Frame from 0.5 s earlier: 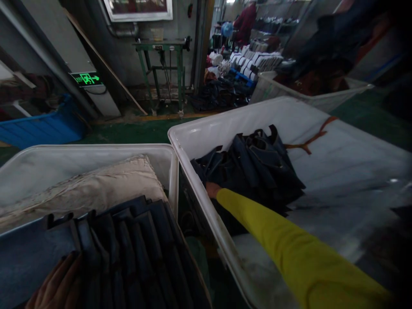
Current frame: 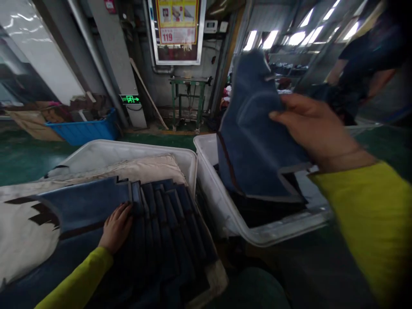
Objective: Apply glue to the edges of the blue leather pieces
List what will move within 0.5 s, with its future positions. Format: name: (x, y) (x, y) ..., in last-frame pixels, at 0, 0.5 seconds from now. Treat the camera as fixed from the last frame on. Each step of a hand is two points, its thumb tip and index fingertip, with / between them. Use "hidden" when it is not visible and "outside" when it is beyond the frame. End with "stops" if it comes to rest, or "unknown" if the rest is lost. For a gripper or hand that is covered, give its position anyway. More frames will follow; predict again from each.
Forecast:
blue leather piece with brown stripe: (254, 137) (115, 276)
left hand: (130, 217)/(131, 205) (92, 238)/(113, 236)
right hand: (270, 119)/(260, 111) outside

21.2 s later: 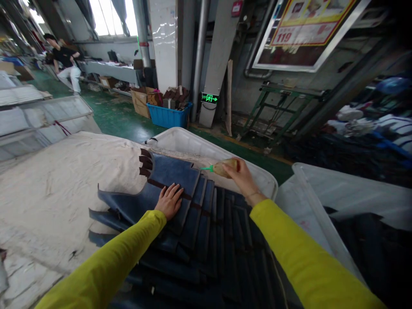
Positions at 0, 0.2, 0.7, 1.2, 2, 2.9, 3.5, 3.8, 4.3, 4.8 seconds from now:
glue bottle with green nozzle: (225, 168) (220, 164) (218, 163) (216, 163) (215, 164) (212, 185) (210, 192) (210, 195) (204, 210) (201, 219)
right hand: (223, 165)/(229, 160) (215, 164)/(224, 154) (216, 161)/(222, 153) (214, 159)/(218, 152) (212, 160)/(217, 154) (211, 181)/(215, 175) (209, 190)/(213, 182) (208, 194)/(211, 185) (203, 209)/(204, 199) (200, 218)/(201, 206)

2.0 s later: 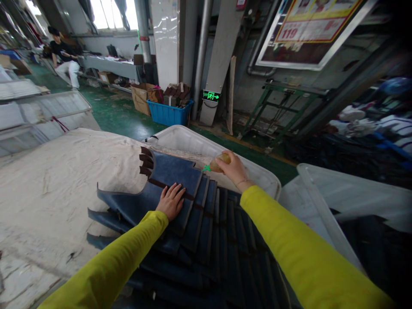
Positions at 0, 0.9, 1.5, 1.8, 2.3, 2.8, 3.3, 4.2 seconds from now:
glue bottle with green nozzle: (219, 164) (216, 186) (213, 193) (213, 196) (207, 212) (204, 222) (202, 225) (209, 208)
right hand: (216, 160)/(221, 154) (215, 182)/(218, 175) (213, 191)/(217, 183) (211, 195)/(215, 186) (206, 211)/(208, 200) (204, 221)/(204, 208) (202, 226)/(203, 211) (206, 213)/(207, 199)

